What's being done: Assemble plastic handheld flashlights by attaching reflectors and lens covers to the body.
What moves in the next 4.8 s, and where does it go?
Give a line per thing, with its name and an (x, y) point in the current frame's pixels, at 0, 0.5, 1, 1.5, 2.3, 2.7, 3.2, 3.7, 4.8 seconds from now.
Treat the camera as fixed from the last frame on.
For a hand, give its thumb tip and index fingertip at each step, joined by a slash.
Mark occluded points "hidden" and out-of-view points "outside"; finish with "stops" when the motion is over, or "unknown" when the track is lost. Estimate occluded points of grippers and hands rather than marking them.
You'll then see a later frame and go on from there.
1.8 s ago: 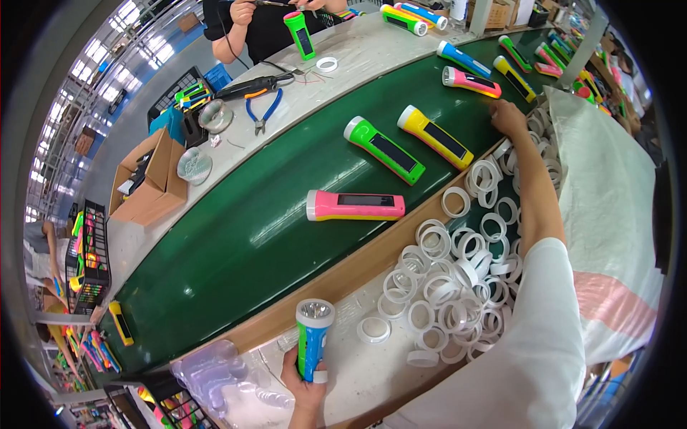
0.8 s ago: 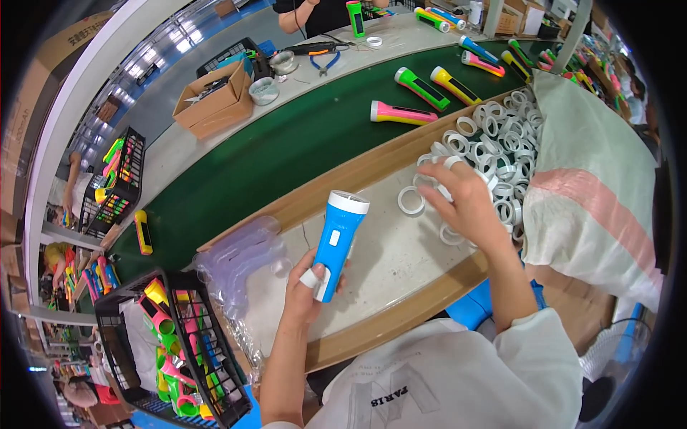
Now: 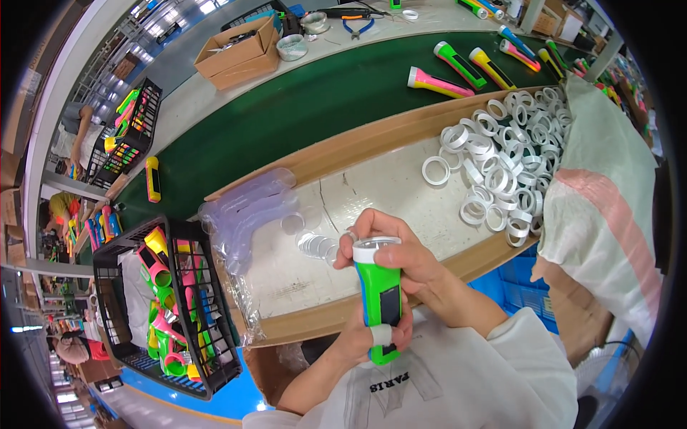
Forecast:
blue and green flashlight: (381, 298) (381, 279) (385, 265) (407, 303) (316, 111) stops
pink and green flashlight: hidden hidden hidden hidden hidden hidden hidden (151, 260) (258, 222)
white plastic ring: (436, 171) (436, 171) (436, 171) (436, 171) (419, 181) (355, 221) (306, 254) (298, 268) (337, 266)
clear plastic lens: hidden hidden hidden hidden hidden (283, 228) (317, 249) (307, 263) hidden
left hand: (397, 338)/(404, 304) (381, 307)/(377, 284) (401, 307)/(391, 283) (387, 341)/(403, 317) (306, 170)/(300, 149) (270, 233)/(283, 219) (164, 243)/(150, 238) (165, 264)/(155, 273) (275, 227)/(260, 215)
right hand: (377, 255)/(358, 238) (391, 273)/(392, 248) (389, 228)/(384, 217) (425, 256)/(414, 252) (414, 194)/(418, 188) (361, 237)/(351, 208) (323, 271)/(302, 228) (318, 285)/(298, 238) (344, 288)/(327, 239)

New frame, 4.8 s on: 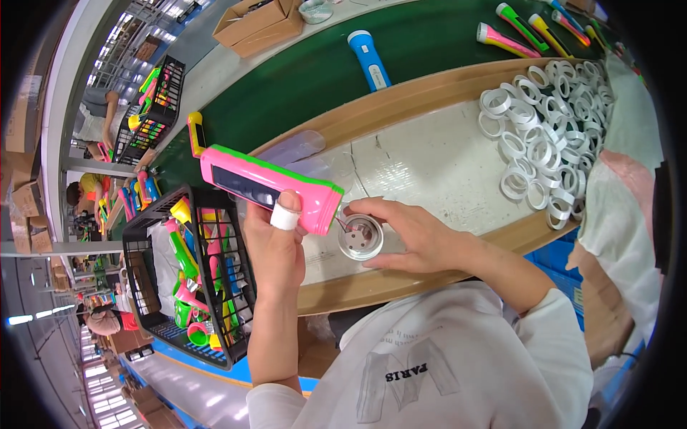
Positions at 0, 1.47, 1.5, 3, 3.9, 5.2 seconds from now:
pink and green flashlight: (270, 188) (371, 256) (376, 246) (355, 143) (368, 64) (368, 64)
yellow and pink flashlight: (182, 212) (182, 212) (182, 212) (182, 212) (182, 212) (305, 240)
white plastic ring: (361, 237) (430, 218) (428, 214) (371, 94) (359, 39) (359, 39)
white plastic ring: hidden (496, 122) (496, 122) (498, 111) (355, 207) (382, 210)
left hand: (294, 193)/(281, 181) (359, 269)/(366, 229) (362, 267)/(370, 223) (364, 159)/(361, 152) (333, 198)/(332, 184) (315, 254)/(311, 206)
right hand: (370, 261)/(353, 206) (428, 182)/(402, 186) (428, 177)/(404, 184) (489, 122)/(498, 99) (373, 230)/(369, 171) (377, 235)/(376, 174)

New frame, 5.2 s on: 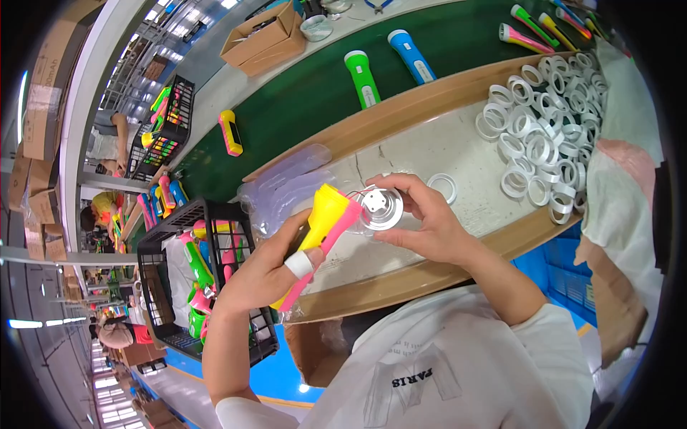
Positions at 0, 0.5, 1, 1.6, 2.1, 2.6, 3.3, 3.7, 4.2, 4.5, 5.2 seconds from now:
yellow and pink flashlight: (315, 245) (343, 242) (365, 266) (396, 235) (408, 271) (411, 275) (416, 253) (428, 242) (446, 264) (431, 248) (419, 70)
white plastic ring: (380, 208) (415, 223) (414, 245) (431, 216) hidden hidden (458, 227) (457, 201) (460, 217) (451, 213) hidden
left hand: (323, 255)/(319, 212) (316, 276)/(335, 220) (318, 305)/(355, 251) (369, 271)/(391, 233) (395, 311)/(404, 257) (399, 296)/(409, 241) (410, 279)/(414, 224) (415, 268)/(415, 230) (443, 314)/(442, 278) (437, 285)/(420, 263) (353, 179)/(350, 152)
right hand: (381, 237)/(377, 179) (416, 252)/(400, 204) (416, 268)/(390, 217) (414, 192)/(389, 202) (441, 250)/(406, 253) (443, 228)/(413, 223) (451, 204)/(426, 201) (460, 184)/(423, 179) (473, 219)/(450, 205) (443, 225)/(448, 214) (434, 212)/(436, 187)

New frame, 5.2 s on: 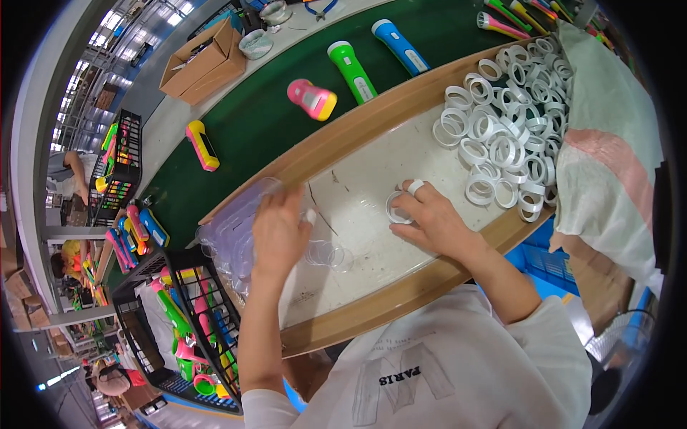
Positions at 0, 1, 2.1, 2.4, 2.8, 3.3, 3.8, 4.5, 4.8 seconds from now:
yellow and pink flashlight: (202, 146) (202, 137) (316, 312) (334, 334) (355, 363) (377, 266) (389, 270) (391, 271) (399, 299)
white plastic ring: (400, 207) (351, 198) (377, 248) hidden hidden hidden (410, 236) (406, 221) (401, 230)
left hand: (309, 209)/(302, 181) (229, 149)/(221, 136) (282, 338)/(288, 288) (301, 350)/(306, 298) (348, 359)/(352, 315) (340, 299)/(362, 265) (348, 299)/(363, 269) (356, 287)/(356, 253) (365, 311)/(377, 276)
right hand: (399, 230)/(397, 206) (361, 223)/(345, 173) (386, 262)/(364, 220) (398, 295)/(356, 249) (399, 342)/(373, 322) (382, 203)/(371, 223) (390, 214)/(381, 228) (397, 196)/(377, 207) (419, 226)/(383, 206)

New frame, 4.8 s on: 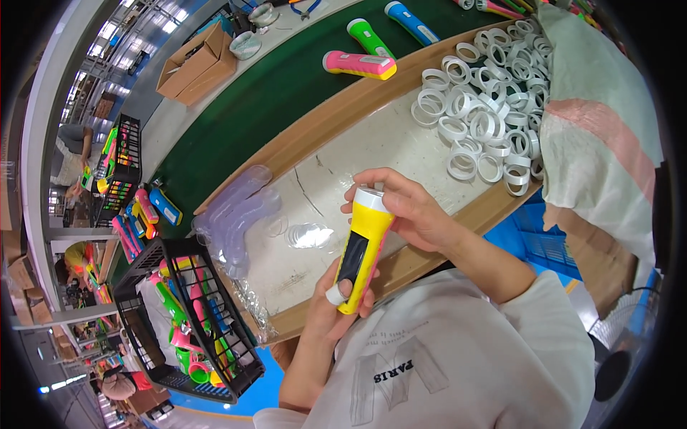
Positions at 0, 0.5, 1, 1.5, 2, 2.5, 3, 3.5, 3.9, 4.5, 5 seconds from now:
yellow and pink flashlight: (361, 252) (362, 281) (367, 268) (362, 243) (360, 244) (362, 275) (366, 237) (365, 247) (389, 290) (387, 261) (387, 251)
white plastic ring: (374, 199) (356, 226) (372, 232) (380, 209) (384, 220) (379, 213) (374, 205) (368, 197) (388, 238) (390, 221) (397, 211)
left hand: (346, 285)/(361, 254) (340, 298)/(372, 273) (383, 301)/(364, 267) (358, 272)/(335, 236) (342, 277)/(340, 226) (353, 295)/(352, 246) (357, 278)/(348, 226) (379, 275)/(369, 245) (406, 317)/(408, 287) (406, 296)/(389, 264) (400, 282)/(381, 256)
right hand: (389, 193)/(358, 180) (371, 217)/(343, 206) (364, 237)/(373, 224) (371, 229)/(356, 206) (365, 200)/(350, 202) (383, 260)/(362, 244) (376, 204)/(363, 214) (390, 185)/(362, 178) (393, 235)/(387, 234) (382, 228)/(382, 213) (389, 215)/(395, 208)

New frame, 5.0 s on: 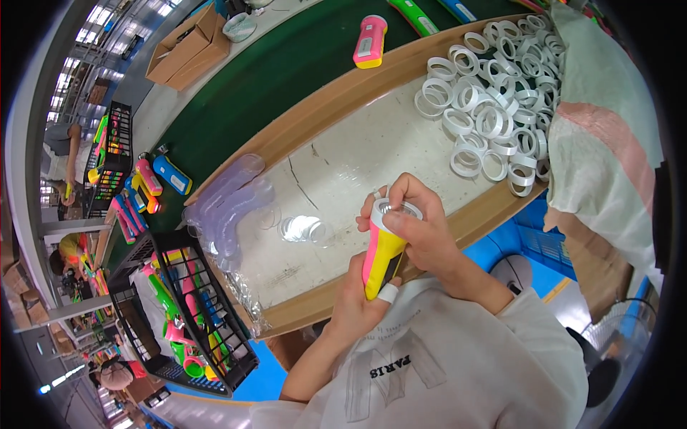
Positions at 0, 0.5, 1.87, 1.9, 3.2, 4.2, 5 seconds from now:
yellow and pink flashlight: (383, 252) (369, 232) (280, 112) (282, 96) hidden (309, 16) (309, 16)
blue and yellow flashlight: (172, 175) (172, 175) (172, 175) (172, 175) (172, 175) (205, 179) (227, 269)
white plastic ring: (395, 213) (381, 179) (271, 64) (265, 55) hidden (274, 20) (274, 20)
white plastic ring: hidden (434, 101) (422, 102) (424, 101) (313, 198) (316, 184) (312, 212)
clear plastic lens: hidden hidden hidden hidden (287, 225) (325, 190) (316, 209)
left hand: (396, 282)/(376, 255) (351, 233)/(370, 228) (287, 130)/(263, 114) (287, 131)/(264, 112) (301, 236)/(284, 207) (210, 251)/(211, 233) (204, 313)/(218, 284)
right hand: (387, 217)/(393, 209) (381, 173)/(374, 171) (414, 116)/(424, 90) (418, 115)/(428, 92) (334, 218)/(312, 179) (334, 216)/(315, 166) (334, 236)/(304, 185)

